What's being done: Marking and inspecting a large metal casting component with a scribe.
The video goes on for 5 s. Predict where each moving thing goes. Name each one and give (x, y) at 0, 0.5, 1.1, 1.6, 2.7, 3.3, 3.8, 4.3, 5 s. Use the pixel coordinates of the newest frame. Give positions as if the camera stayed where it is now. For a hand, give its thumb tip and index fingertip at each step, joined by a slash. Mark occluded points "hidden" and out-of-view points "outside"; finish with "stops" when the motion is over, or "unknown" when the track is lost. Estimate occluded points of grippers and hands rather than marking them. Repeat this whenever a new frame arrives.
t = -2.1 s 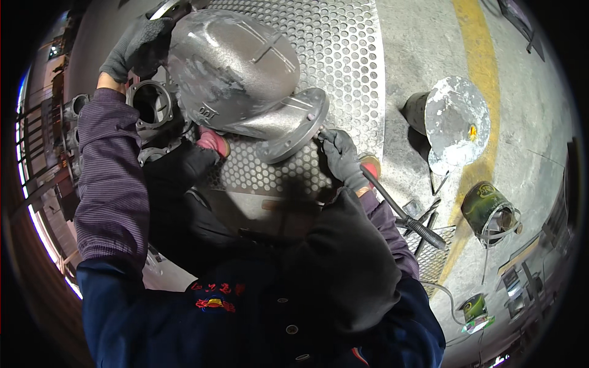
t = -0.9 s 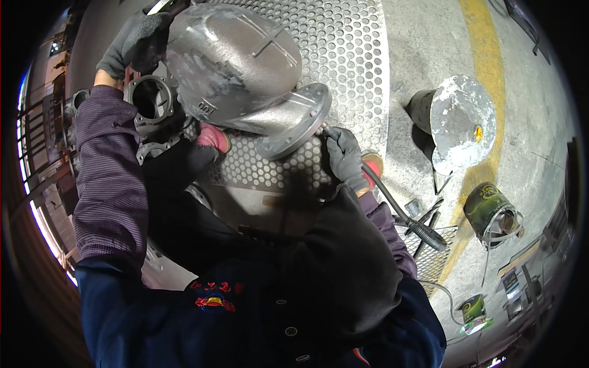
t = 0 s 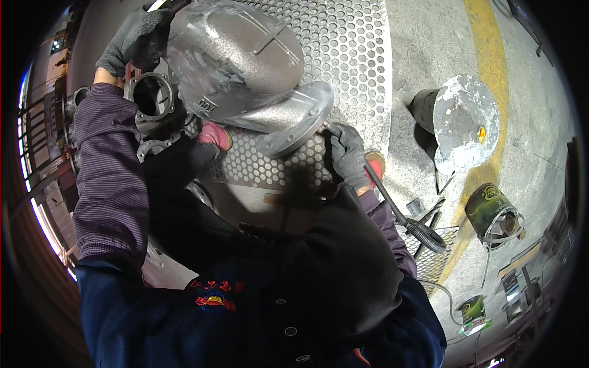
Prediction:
large flanged metal casting: (244, 69) (243, 69) (246, 70) (245, 71) (239, 76) (218, 105) (210, 88) stops
pen-shaped grinding tool with hose: (337, 138) (336, 139) (341, 141) (340, 143) (439, 152) (296, 175) (265, 135) stops
left hand: (159, 17)/(162, 17) (163, 16)/(163, 19) (165, 13)/(163, 17) (166, 13)/(167, 14) (186, 6)/outside (161, 59)/(160, 22) (146, 73)/(149, 49) (142, 66)/(146, 50) (137, 61)/(146, 46)
right hand: (337, 137)/(332, 126) (334, 137)/(332, 128) (340, 140)/(337, 129) (337, 142)/(332, 130) (436, 188)/(449, 140) (281, 176)/(292, 150) (251, 143)/(265, 126) (252, 142)/(266, 123) (249, 144)/(271, 120)

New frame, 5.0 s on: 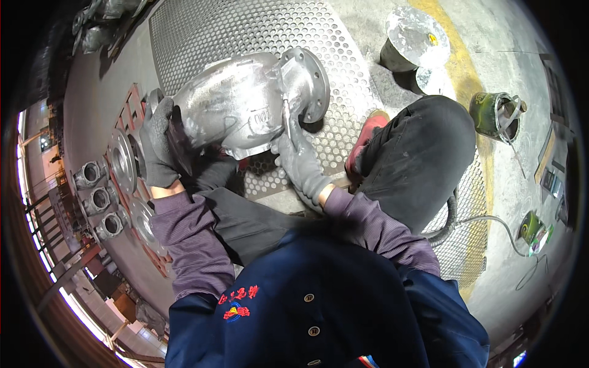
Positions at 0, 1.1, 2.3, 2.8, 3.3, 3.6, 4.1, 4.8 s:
large flanged metal casting: (235, 103) (228, 84) (225, 77) (227, 71) (235, 71) stops
pen-shaped grinding tool with hose: (288, 124) (316, 95) (325, 91) (314, 99) (301, 111) stops
left hand: (167, 99)/(166, 90) (167, 84)/(167, 73) (161, 55)/(163, 53) (170, 66)/(174, 59) (177, 77)/(157, 59) (179, 72)/(161, 58) (175, 64)/(160, 57) (177, 62)/(173, 54)
right hand: (279, 138)/(287, 117) (310, 105)/(311, 98) (332, 95)/(321, 72) (315, 109)/(310, 92) (297, 113)/(295, 105) (297, 118)/(300, 103) (305, 118)/(301, 107) (305, 120)/(302, 111)

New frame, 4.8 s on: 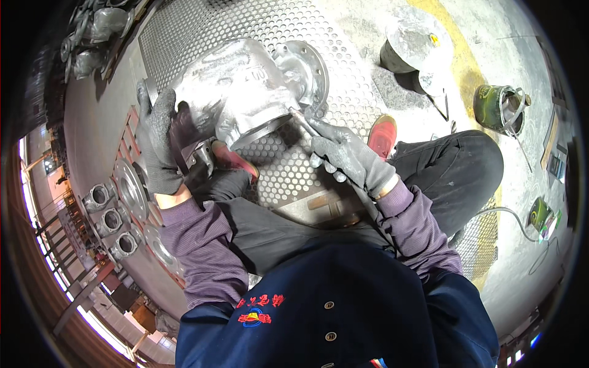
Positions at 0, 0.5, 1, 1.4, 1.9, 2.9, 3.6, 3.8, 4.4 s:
large flanged metal casting: (237, 92) (236, 92) (235, 92) (235, 93) (234, 92) (220, 110) (221, 110) (222, 110) (226, 103)
pen-shaped grinding tool with hose: (310, 130) (303, 127) (301, 128) (304, 129) (318, 124) (289, 140) (277, 128) (275, 130) (283, 118)
left hand: (172, 95)/(167, 84) (171, 96)/(154, 85) (178, 104)/(163, 90) (173, 100)/(159, 89) (176, 92)/(148, 82) (184, 87)/(168, 81) (197, 85)/(155, 82) (171, 89)/(181, 75) (188, 85)/(164, 78)
right hand: (312, 141)/(307, 128) (303, 141)/(298, 130) (302, 142)/(299, 127) (307, 141)/(305, 124) (312, 142)/(315, 120) (296, 160)/(297, 134) (282, 147)/(279, 122) stops

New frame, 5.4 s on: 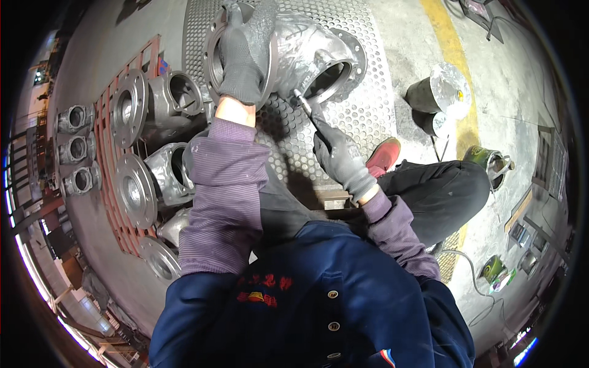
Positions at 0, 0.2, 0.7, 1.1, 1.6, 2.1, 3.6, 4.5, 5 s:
large flanged metal casting: (294, 60) (295, 56) (292, 36) (275, 22) (276, 24) (277, 21) (280, 24) stops
pen-shaped grinding tool with hose: (311, 114) (320, 112) (337, 38) (305, 13) (295, 27) (290, 40) (291, 55) (328, 26) (324, 35)
left hand: (266, 3)/(260, 2) (278, 13)/(256, 5) (255, 0)/outside outside outside outside outside outside outside
right hand: (319, 141)/(313, 125) (327, 134)/(325, 110) (343, 57)/(338, 37) (318, 28)/(312, 19) (311, 42)/(297, 31) (312, 43)/(297, 30) (316, 66)/(296, 50) (321, 35)/(326, 26) (316, 44)/(323, 39)

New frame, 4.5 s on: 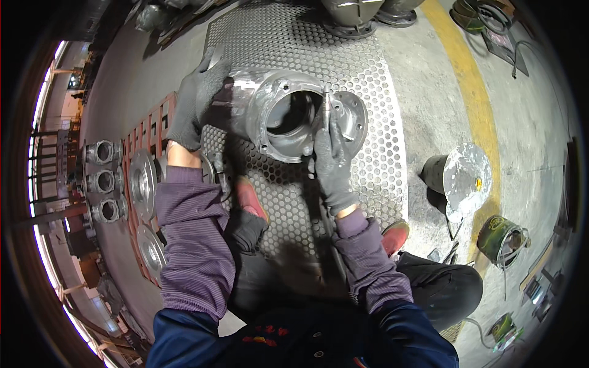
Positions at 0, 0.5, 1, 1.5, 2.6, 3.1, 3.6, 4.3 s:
large flanged metal casting: (279, 112) (279, 112) (282, 113) (286, 114) (287, 120) (287, 118) (294, 116) (296, 114)
pen-shaped grinding tool with hose: (327, 115) (326, 120) (319, 123) (313, 120) (363, 151) (352, 159) (339, 151) (333, 155)
left hand: (227, 63)/(219, 50) (221, 63)/(217, 54) (223, 65)/(219, 54) (222, 62)/(219, 54) (232, 60)/(242, 59) (224, 71)/(233, 57) (226, 65)/(230, 65) (230, 64)/(233, 65)
right hand: (317, 131)/(326, 111) (315, 136)/(327, 123) (309, 142)/(316, 126) (302, 141)/(319, 122) (364, 168)/(363, 167) (348, 168)/(348, 159) (332, 159)/(326, 157) (327, 162)/(327, 155)

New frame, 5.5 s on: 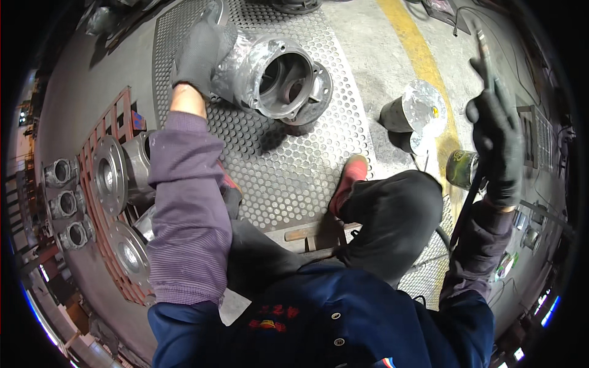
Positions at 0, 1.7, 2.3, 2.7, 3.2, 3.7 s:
large flanged metal casting: (269, 75) (245, 54) (244, 54) (244, 55) (250, 62) (251, 59)
pen-shaped grinding tool with hose: (488, 69) hidden hidden (338, 126) (267, 88) (260, 92)
left hand: (225, 22)/(212, 4) (222, 0)/outside unknown
right hand: (479, 92)/(461, 72) (297, 128)/(296, 119) (299, 126)/(299, 117) (344, 137)/(338, 122) (283, 86)/(276, 83) (274, 96)/(276, 90)

